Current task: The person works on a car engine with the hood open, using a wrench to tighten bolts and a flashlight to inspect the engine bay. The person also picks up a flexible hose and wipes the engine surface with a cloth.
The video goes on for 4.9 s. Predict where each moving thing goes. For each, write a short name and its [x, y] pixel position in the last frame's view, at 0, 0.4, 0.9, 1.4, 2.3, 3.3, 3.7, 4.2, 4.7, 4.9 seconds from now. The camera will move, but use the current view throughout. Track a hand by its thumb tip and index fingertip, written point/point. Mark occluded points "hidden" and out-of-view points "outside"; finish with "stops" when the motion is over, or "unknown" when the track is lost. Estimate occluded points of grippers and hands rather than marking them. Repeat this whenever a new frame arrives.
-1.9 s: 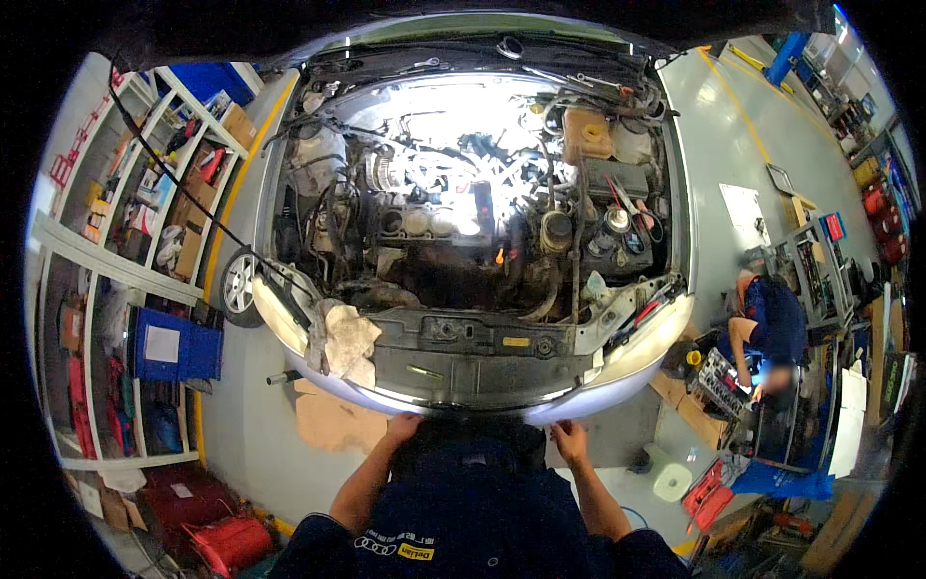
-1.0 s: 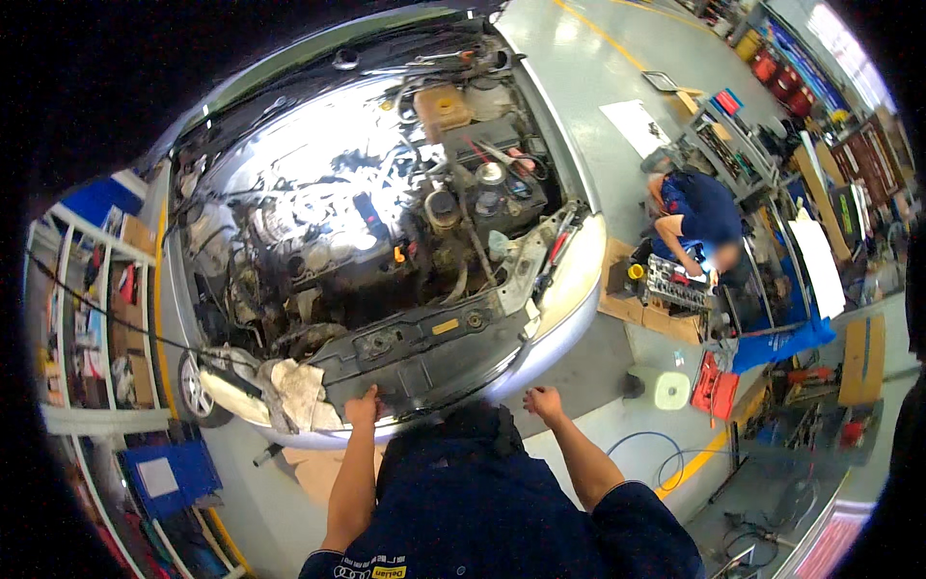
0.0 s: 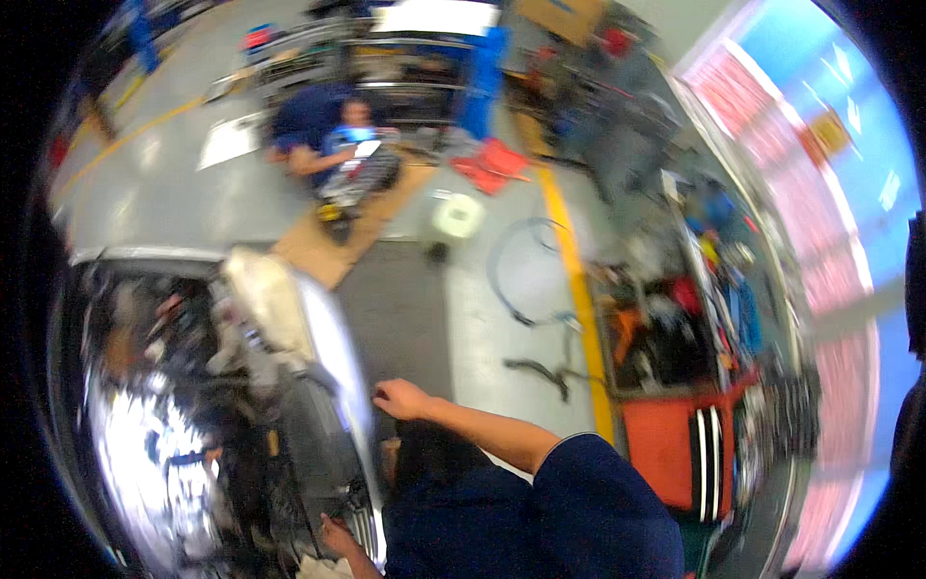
left hand: [320, 514]/[337, 523] [386, 465]/[388, 473] [478, 441]/[470, 447] [567, 393]/[558, 396] [567, 396]/[562, 400] [612, 353]/[603, 357] [622, 352]/[616, 355] [586, 366]/[579, 366] [627, 348]/[623, 352] [639, 349]/[635, 352]
right hand: [376, 400]/[379, 395] [525, 457]/[527, 455] [598, 468]/[594, 466] [640, 451]/[635, 452] [668, 390]/[666, 389] [675, 397]/[671, 401] [668, 401]/[663, 406] [724, 402]/[723, 403] [722, 523]/[722, 528] [730, 515]/[731, 521]

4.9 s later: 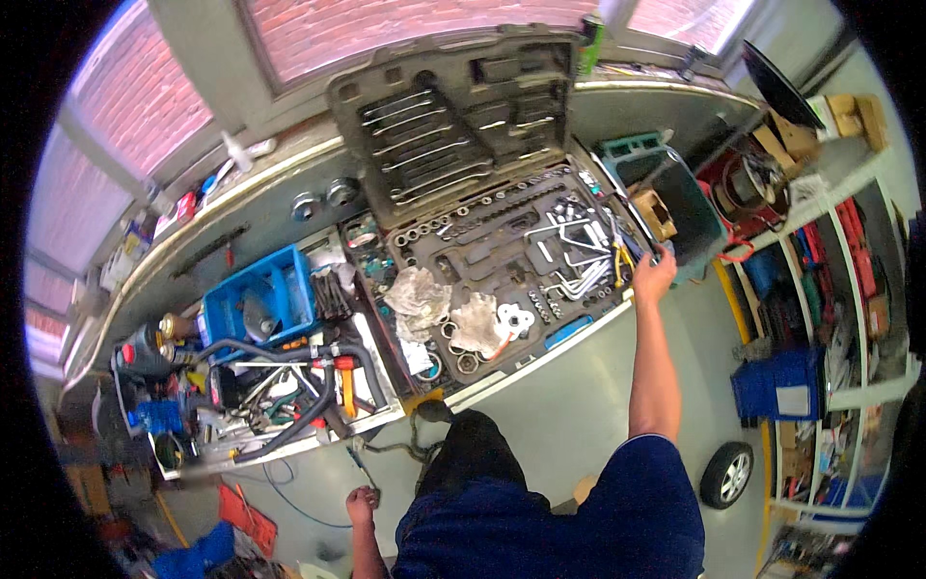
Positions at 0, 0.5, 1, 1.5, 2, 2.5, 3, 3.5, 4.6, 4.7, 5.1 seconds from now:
left hand: [362, 487]/[368, 487] [441, 520]/[447, 517] [550, 511]/[557, 500] [598, 481]/[596, 471] [590, 545]/[590, 538] outside outside outside outside stops
right hand: [647, 254]/[658, 246] [414, 330]/[416, 324] [429, 563]/[424, 562] outside outside outside outside outside outside stops

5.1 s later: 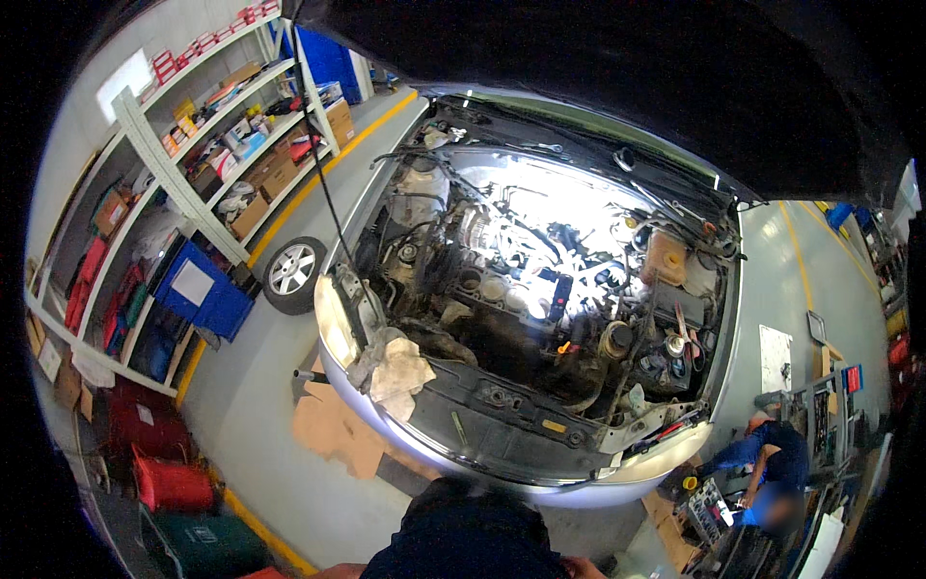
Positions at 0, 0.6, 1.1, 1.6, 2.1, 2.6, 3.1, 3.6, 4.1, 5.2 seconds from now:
left hand: [384, 575]/[392, 578] [365, 569]/[370, 570] [383, 545]/[386, 544] [386, 531]/[388, 529] [380, 548]/[382, 546] [391, 555]/[392, 553] [383, 529]/[380, 522] [430, 509]/[428, 506] [466, 473]/[465, 464] outside
right hand: [561, 567]/[553, 559] outside outside outside/[489, 578] outside [568, 563]/[564, 554] [552, 563]/[551, 556] [582, 512]/[579, 514] [487, 562]/[491, 560] outside

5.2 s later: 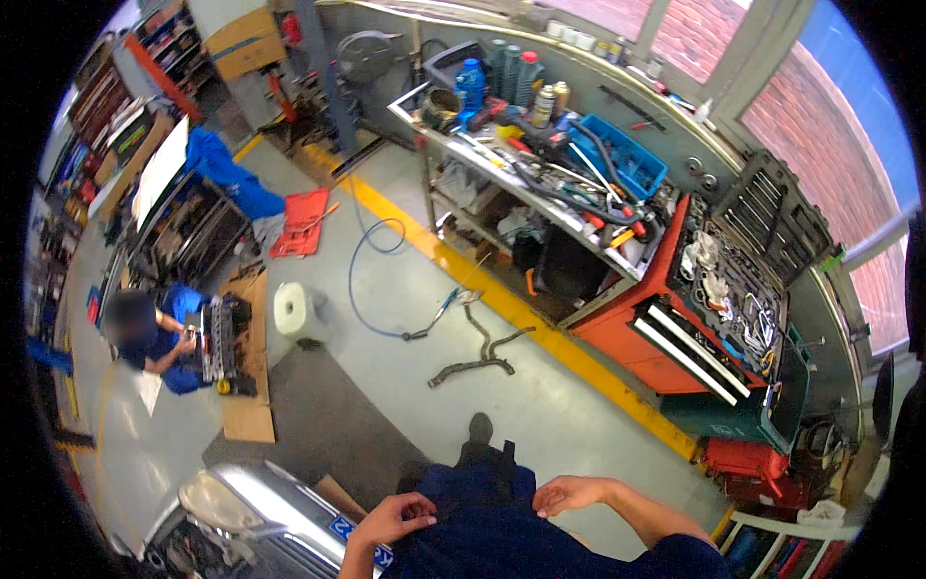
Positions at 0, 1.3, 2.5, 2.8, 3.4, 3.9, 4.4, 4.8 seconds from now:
black branched rubber hose: [576, 204] [576, 204] [594, 203] [603, 176] [598, 189] stops
scraper blade wrapped in grey cloth: hidden hidden hidden hidden [606, 214] [607, 223] [544, 298] [422, 492]
left hand: [435, 520]/[433, 513] [459, 401]/[460, 407] [475, 380]/[476, 387] [479, 393]/[482, 398] [480, 393]/[482, 398] [503, 400]/[506, 403] [528, 301]/[518, 296] [410, 488]/[417, 488]
right hand: [542, 518]/[537, 515] [604, 253]/[605, 257] [616, 218]/[615, 207] [633, 194]/[632, 185] [589, 226]/[597, 230] [600, 232]/[604, 229] [540, 296]/[532, 280] [422, 493]/[395, 475]

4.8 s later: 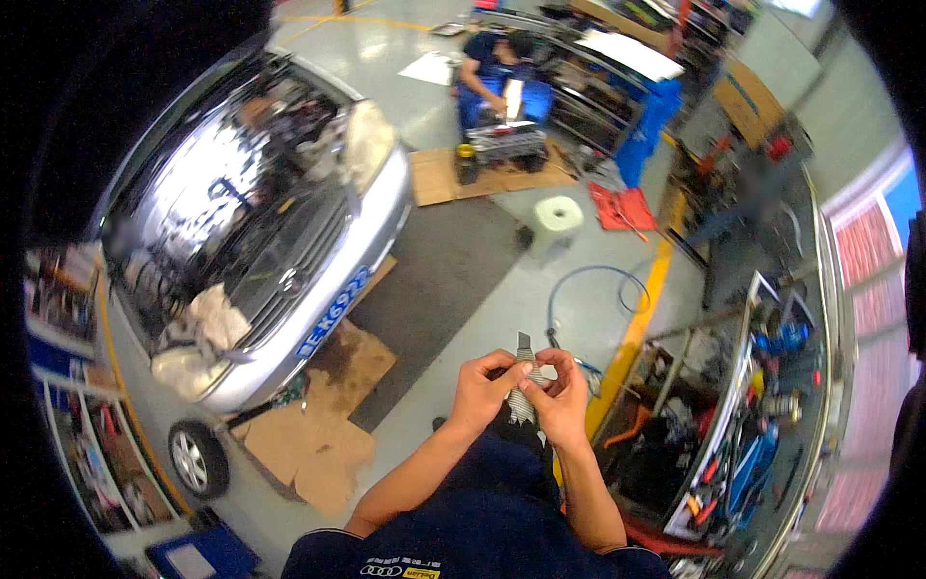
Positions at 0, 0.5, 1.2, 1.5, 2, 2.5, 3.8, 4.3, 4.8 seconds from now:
scraper blade wrapped in grey cloth: [525, 382] [323, 272] [274, 204] [286, 215] [340, 158] [352, 163] [315, 147] hidden hidden
left hand: [526, 369]/[523, 377] [316, 264]/[316, 269] [217, 273]/[219, 273] [213, 261]/[215, 263] [239, 269]/[233, 266] [245, 281]/[235, 275] [220, 250]/[214, 250] [215, 234]/[208, 235] [219, 237]/[211, 238]
right hand: [521, 382]/[539, 353] [320, 261]/[319, 263] [273, 188]/[273, 195] [291, 204]/[288, 208] [333, 159]/[338, 161] [344, 165]/[351, 167] [312, 162]/[316, 155] [225, 99]/[225, 94] [231, 101]/[226, 97]

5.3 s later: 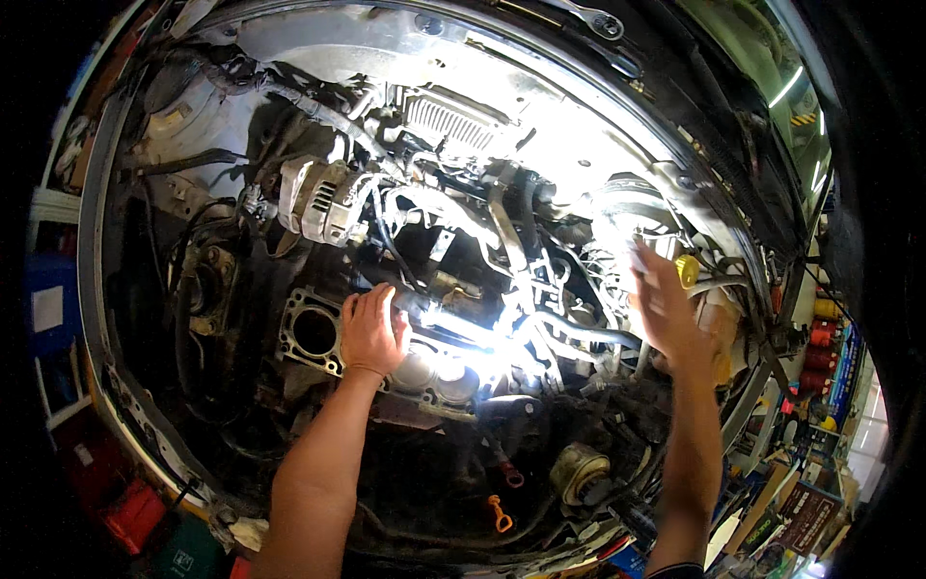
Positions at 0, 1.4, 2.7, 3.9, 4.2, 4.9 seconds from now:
small silver wrench: [631, 239] [532, 182] [512, 179] [531, 189] stops
right hand: [633, 269]/[635, 244] [540, 202]/[543, 205] [528, 200]/[534, 206] [540, 207]/[547, 217] stops

